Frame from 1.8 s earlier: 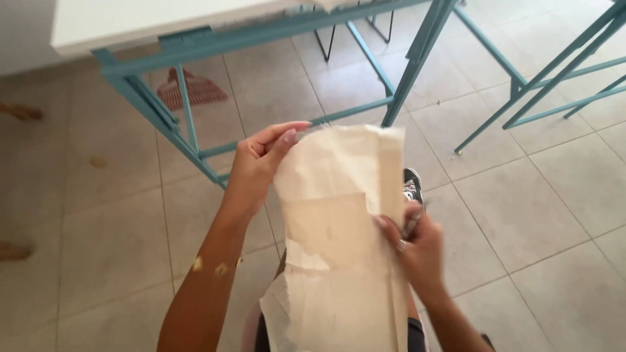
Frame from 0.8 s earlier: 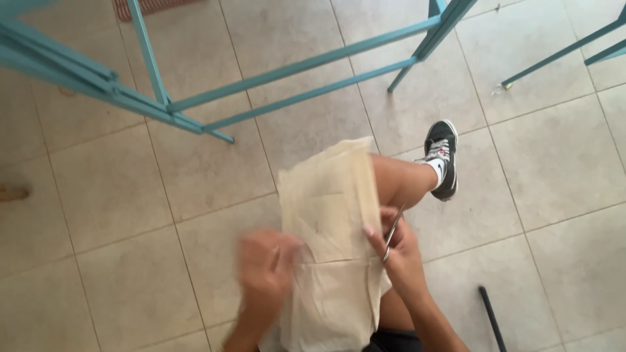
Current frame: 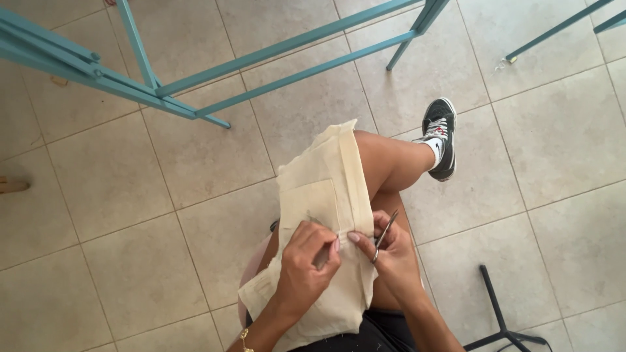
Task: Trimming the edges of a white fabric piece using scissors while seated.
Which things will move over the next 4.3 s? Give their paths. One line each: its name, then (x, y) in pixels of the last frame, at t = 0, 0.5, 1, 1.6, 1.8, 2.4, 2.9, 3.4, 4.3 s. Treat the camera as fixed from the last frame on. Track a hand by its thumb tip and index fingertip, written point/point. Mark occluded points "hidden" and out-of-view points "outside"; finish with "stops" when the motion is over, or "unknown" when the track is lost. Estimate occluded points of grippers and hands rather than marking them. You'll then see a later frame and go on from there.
cream-white fabric piece: (325, 215) (325, 235) (309, 210) (297, 253) (319, 276) (328, 289) (327, 300) stops
small metal scissors: (383, 237) (379, 258) (313, 264) (360, 269) (399, 294) (358, 325) (369, 341) (358, 347) (359, 345)
left hand: (334, 242)/(335, 244) (281, 228)/(280, 215) (292, 248)/(282, 257) (313, 294)/(300, 295) (310, 295)/(288, 299) (320, 318)/(309, 325) (325, 341)/(314, 345) (323, 337)/(312, 347) (325, 343)/(314, 347)
right hand: (351, 235)/(357, 227) (369, 222)/(374, 218) (295, 236)/(286, 234) (324, 278)/(325, 252) (356, 309)/(366, 266) outside/(362, 343) outside outside outside

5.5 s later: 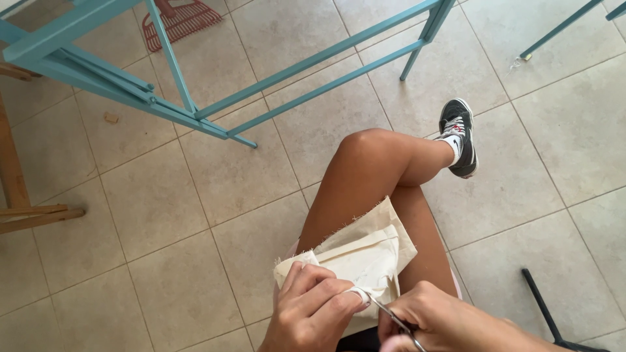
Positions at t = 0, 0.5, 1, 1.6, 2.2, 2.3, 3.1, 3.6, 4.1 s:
cream-white fabric piece: (354, 262) (347, 255) (344, 259) (351, 265) (343, 264) (341, 264) (348, 258) (351, 264) (360, 266)
small metal scissors: (393, 316) (410, 315) (404, 294) (389, 334) (390, 318) (392, 313) (399, 318) (407, 291) (392, 325)
left hand: (352, 287)/(356, 306) (352, 286)/(355, 307) (352, 284)/(352, 296) (353, 287)/(341, 300) (349, 289)/(350, 300) (347, 291)/(357, 296) (356, 296)/(356, 301) (354, 295)/(345, 306) (361, 295)/(352, 306)
right hand: (377, 348)/(397, 346) (366, 312)/(365, 279) (368, 277)/(378, 279) outside outside/(387, 344) outside/(390, 345) (365, 295)/(368, 284) (367, 292)/(378, 298) outside/(389, 350)

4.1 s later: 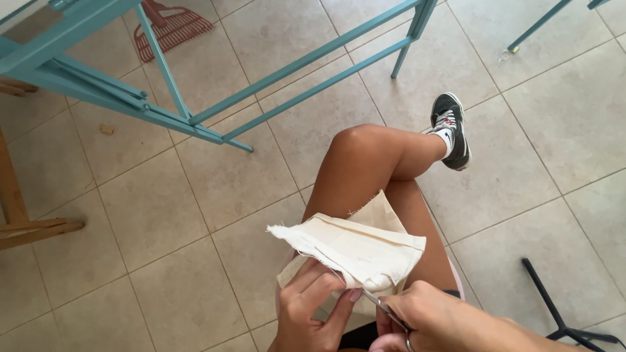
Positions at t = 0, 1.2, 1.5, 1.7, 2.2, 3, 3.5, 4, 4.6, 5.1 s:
cream-white fabric piece: (354, 254) (349, 254) (350, 256) (350, 256) (354, 254) (346, 255) (353, 229) (345, 225) (338, 197) (345, 194)
small metal scissors: (391, 314) (397, 313) (398, 317) (397, 314) (397, 311) (415, 293) (365, 304) (372, 261) (345, 220) (343, 225)
left hand: (356, 283)/(348, 294) (365, 291)/(354, 300) (364, 294)/(357, 301) (363, 292)/(357, 302) (362, 294)/(357, 301) (354, 296)/(351, 300) (329, 246)/(334, 228) (325, 227)/(323, 212) (323, 211)/(313, 208) (313, 202)/(317, 206)
right hand: (374, 349)/(389, 338) outside (396, 350)/(396, 351) (392, 351)/(399, 350) (392, 345)/(400, 342) (379, 274)/(385, 273) (364, 278)/(340, 269) (352, 246)/(349, 241) (345, 204)/(341, 207) (344, 208)/(341, 213)

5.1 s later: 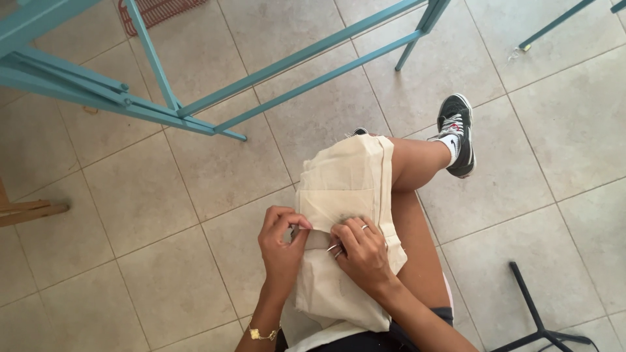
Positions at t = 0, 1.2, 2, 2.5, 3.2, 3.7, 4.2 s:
cream-white fabric piece: (340, 215) (339, 235) (342, 204) (337, 231) (338, 283) (320, 346) outside
small metal scissors: (336, 248) (391, 234) (328, 253) (371, 265) (397, 326) outside outside
left hand: (306, 222)/(311, 229) (308, 220)/(312, 218) (311, 233)/(321, 231) (336, 252)/(336, 253) (352, 319)/(348, 323) outside outside
right hand: (339, 230)/(336, 236) (387, 235)/(374, 207) (327, 236)/(311, 222) (348, 248)/(344, 245) outside/(382, 335) outside outside

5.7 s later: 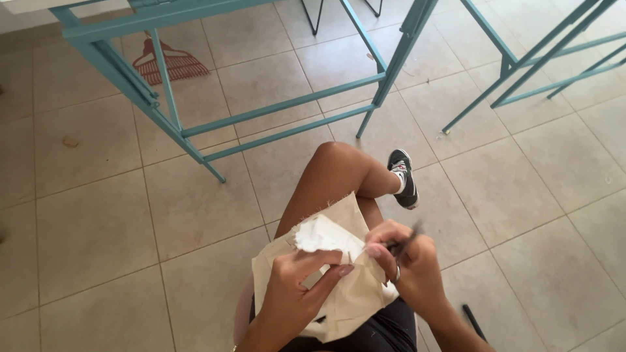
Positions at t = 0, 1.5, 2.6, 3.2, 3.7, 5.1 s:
small metal scissors: (403, 249) (374, 305) (389, 279) (362, 334) (371, 295) (406, 298)
left hand: (349, 267)/(342, 266) (351, 281)/(347, 285) (342, 268)/(336, 271) (330, 260)/(332, 265) (336, 264)/(336, 271) (337, 273)/(341, 278)
right hand: (369, 246)/(372, 254) (347, 346)/(368, 326) (354, 268)/(356, 264) (350, 346)/(363, 328) (345, 324)/(366, 311) (357, 318)/(367, 308)

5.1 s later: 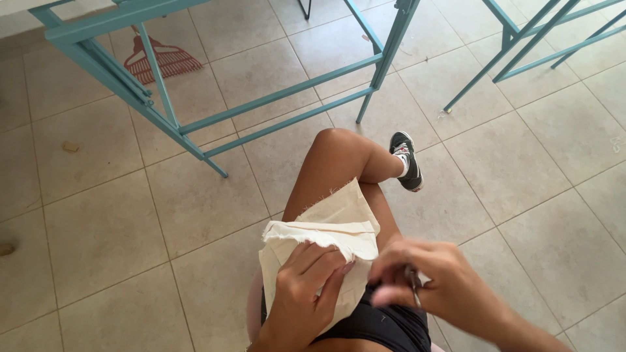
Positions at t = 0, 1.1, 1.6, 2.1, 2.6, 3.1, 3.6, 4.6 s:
cream-white fabric piece: (328, 237) (328, 231) (345, 171) (331, 191) (337, 204) (352, 188) (349, 175) (359, 184)
small metal scissors: (414, 284) (387, 298) (355, 209) (394, 201) (401, 167) (407, 163) (368, 196) (388, 190)
left hand: (342, 262)/(346, 267) (333, 259)/(332, 264) (307, 185)/(314, 188) (287, 170)/(273, 162) (285, 201)/(278, 183) (340, 173)/(344, 169) (337, 174)/(342, 172) (349, 184)/(348, 189)
right hand: (365, 307)/(375, 296) (359, 254)/(355, 247) (346, 201)/(342, 195) (380, 193)/(389, 185) (385, 175)/(384, 170) (404, 168)/(397, 158) (362, 184)/(359, 178) (362, 184)/(364, 179)

